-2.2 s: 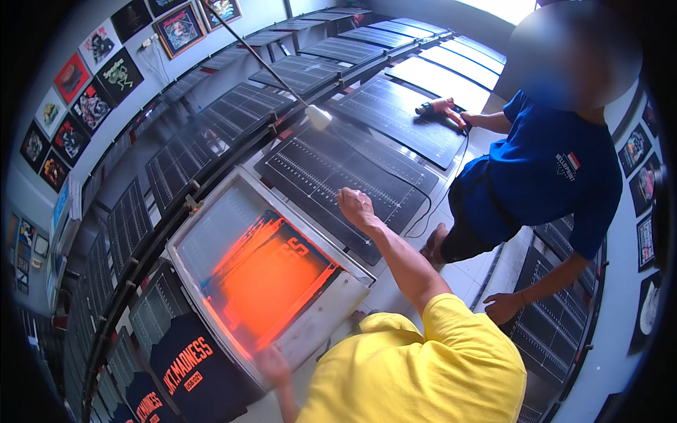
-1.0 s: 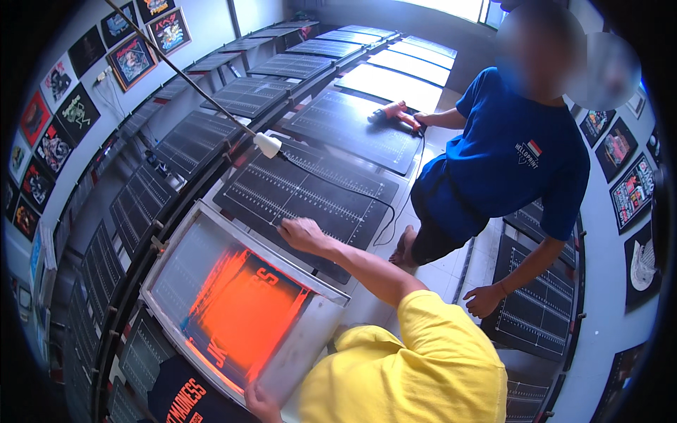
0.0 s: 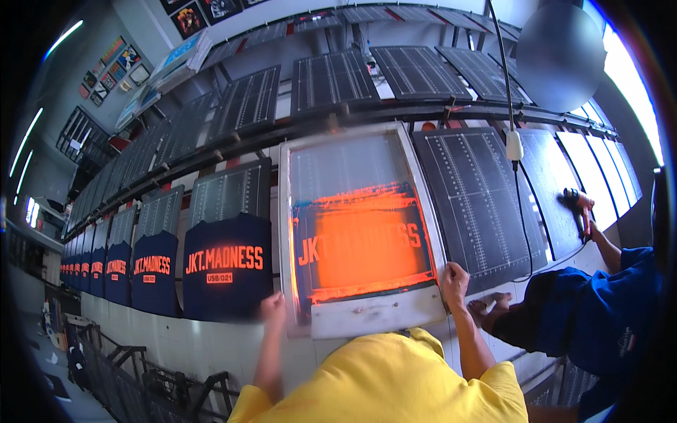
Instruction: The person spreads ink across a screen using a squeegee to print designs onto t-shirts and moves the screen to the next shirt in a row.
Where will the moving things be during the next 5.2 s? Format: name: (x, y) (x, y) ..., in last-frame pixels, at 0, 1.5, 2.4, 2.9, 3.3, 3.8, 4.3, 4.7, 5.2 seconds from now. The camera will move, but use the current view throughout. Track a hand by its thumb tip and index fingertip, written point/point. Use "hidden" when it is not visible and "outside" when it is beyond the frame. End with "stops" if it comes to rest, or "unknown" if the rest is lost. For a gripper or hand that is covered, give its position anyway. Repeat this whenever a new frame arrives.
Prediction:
wide metal squeegee: (378, 312) (377, 301) (363, 272) (361, 284) (353, 219) (367, 301) (360, 247) (354, 214) (354, 218)
left hand: (282, 296)/(279, 294) (313, 315)/(321, 302) (299, 286)/(306, 274) (299, 298)/(306, 285) (295, 228)/(303, 221) (303, 313)/(312, 301) (301, 259)/(308, 249) (295, 224)/(302, 217) (288, 233)/(294, 220)
right hand: (448, 266)/(447, 264) (437, 290)/(434, 286) (427, 265)/(423, 259) (423, 280)/(419, 273) (411, 212)/(410, 211) (431, 302)/(427, 289) (421, 244)/(419, 238) (415, 205)/(411, 202) (429, 210)/(426, 203)

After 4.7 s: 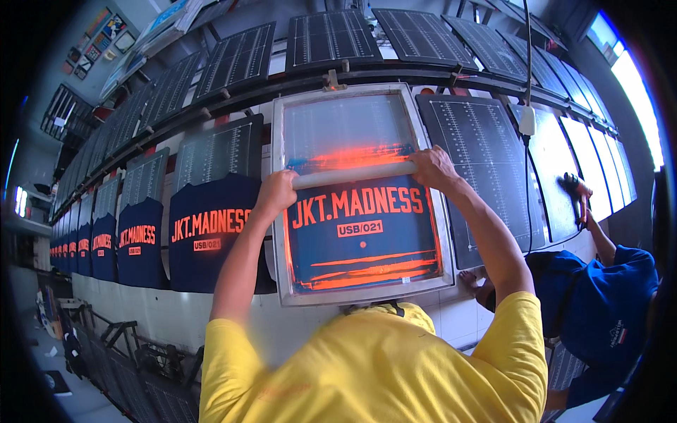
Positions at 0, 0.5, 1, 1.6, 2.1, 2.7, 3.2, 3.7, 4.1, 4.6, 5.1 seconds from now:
screen printing frame with orange ink: (358, 190) (358, 190) (358, 190) (358, 190) (356, 190) (356, 192) (355, 190) (284, 201) (235, 219) (227, 222) (234, 214)
wide metal squeegee: (353, 174) (356, 178) (366, 278) (367, 282) (366, 278) (364, 282) (365, 280) (306, 301) (259, 305) (236, 304) (236, 293)
left hand: (288, 185)/(296, 178) (282, 194)/(289, 180) (302, 292)/(309, 278) (300, 288)/(288, 267) (276, 263)/(274, 263) (272, 262)/(276, 267) (266, 258)/(270, 262) (204, 292)/(211, 296) (181, 297)/(188, 301) (172, 279)/(177, 281) (176, 268)/(180, 273)
right hand: (418, 168)/(414, 165) (435, 174)/(432, 166) (429, 279)/(427, 267) (443, 259)/(450, 244) (449, 236)/(450, 232) (449, 233)/(446, 235) (452, 231)/(448, 235) (393, 237)/(390, 237) (332, 248)/(333, 248) (310, 268)/(313, 266) (309, 260)/(313, 261)

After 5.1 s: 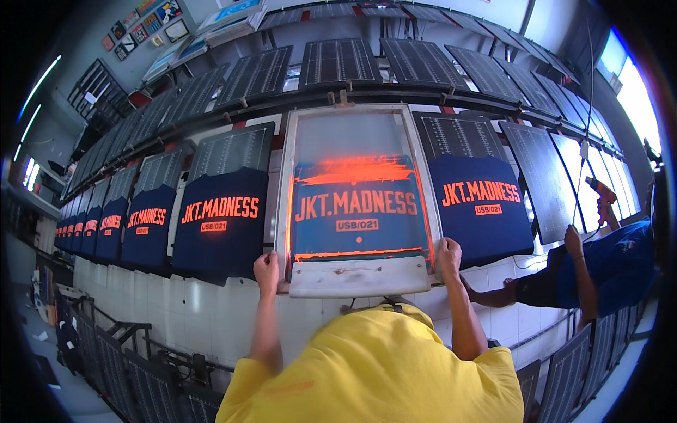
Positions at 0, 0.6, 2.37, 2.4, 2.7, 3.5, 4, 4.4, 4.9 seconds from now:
wide metal squeegee: (360, 277) (356, 269) (347, 270) (347, 270) (349, 261) (350, 165) (344, 167) (345, 215) (356, 190)
left hand: (273, 252)/(273, 259) (272, 244)/(272, 253) (267, 245)/(266, 254) (265, 246)/(264, 253) (310, 292)/(317, 301) (354, 288)/(358, 298) (353, 290)/(356, 301) (352, 288)/(354, 301) (350, 290)/(349, 307)
right hand: (443, 239)/(441, 242) (440, 233)/(437, 240) (391, 266)/(389, 242) (383, 275)/(378, 250) (377, 274)/(363, 254) (368, 168)/(369, 161) (359, 172)/(358, 165) (365, 216)/(363, 210) (373, 193)/(372, 185)

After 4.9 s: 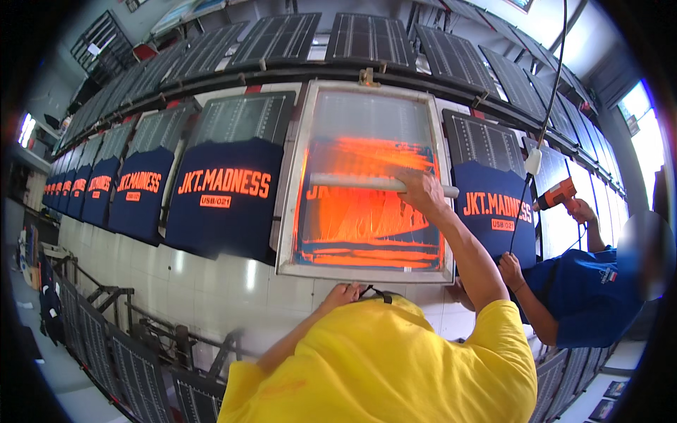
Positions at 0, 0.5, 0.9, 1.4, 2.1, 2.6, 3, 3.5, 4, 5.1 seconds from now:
wide metal squeegee: (383, 184) (380, 165) (377, 244) (374, 265) (374, 264) (372, 264) (372, 265) (375, 265) (378, 245) (381, 216)
left hand: (357, 286)/(354, 302) (355, 282)/(353, 298) (355, 282)/(352, 298) (358, 288)/(357, 294) (270, 241)/(270, 234) (277, 242)/(274, 244) (278, 240)/(274, 243) (312, 282)/(322, 262) (311, 244)/(317, 235) (316, 220)/(324, 210)
right hand: (399, 190)/(400, 181) (401, 172)/(400, 167) (397, 253)/(397, 244) (379, 290)/(388, 265) (452, 251)/(452, 245) (448, 247)/(447, 244) (449, 246)/(448, 243) (435, 285)/(428, 261) (433, 259)/(436, 248) (437, 226)/(437, 219)

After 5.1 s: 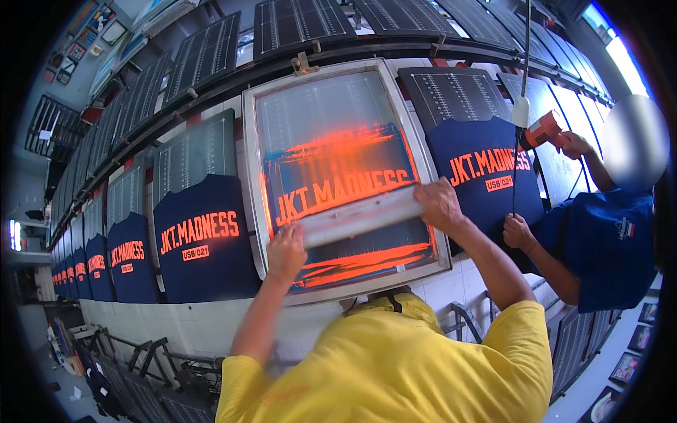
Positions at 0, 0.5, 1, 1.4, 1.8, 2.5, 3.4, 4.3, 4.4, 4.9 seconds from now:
wide metal squeegee: (360, 216) (339, 170) (356, 275) (339, 211) (331, 163) (359, 264) (334, 151) (359, 267) stops
left hand: (294, 240)/(298, 227) (274, 198)/(278, 188) (291, 292)/(295, 282) (274, 229)/(280, 217) (265, 181)/(271, 171) (294, 277)/(300, 266) (264, 177)/(272, 165) (297, 285)/(301, 274) (301, 290)/(303, 277) (285, 283)/(270, 265)
right hand: (424, 206)/(421, 199) (401, 156)/(401, 150) (422, 267)/(419, 260) (408, 207)/(403, 198) (394, 155)/(395, 151) (427, 254)/(423, 246) (402, 140)/(401, 137) (424, 260)/(421, 252) (417, 271)/(420, 255) (436, 240)/(442, 225)

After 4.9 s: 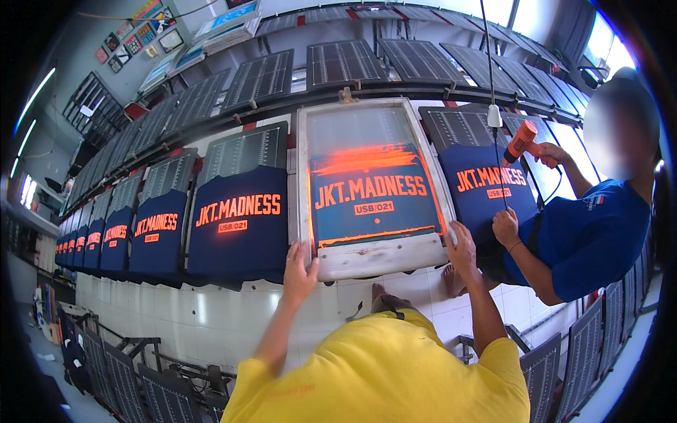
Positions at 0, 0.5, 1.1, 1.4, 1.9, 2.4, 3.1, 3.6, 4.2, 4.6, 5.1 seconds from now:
screen printing frame with orange ink: (370, 186) (371, 185) (369, 187) (369, 187) (368, 185) (348, 185) (253, 212) (246, 208) (248, 203) stops
wide metal squeegee: (382, 257) (382, 261) (379, 263) (378, 263) (379, 262) (362, 268) (256, 286) (250, 278) stops
left hand: (314, 261)/(303, 243) (299, 250)/(297, 250) (294, 246)/(297, 250) (293, 246)/(296, 251) (292, 244)/(294, 246) (271, 250)/(273, 251) (192, 264)/(196, 268) (190, 256)/(195, 261) stops
right hand: (447, 235)/(452, 224) (456, 222)/(455, 219) (453, 219)/(452, 220) (453, 218)/(450, 223) (453, 215)/(449, 229) (446, 216)/(444, 229) (333, 245)/(336, 252) (325, 241)/(328, 252) (325, 235)/(328, 244) (324, 232)/(329, 239) (322, 233)/(325, 239)

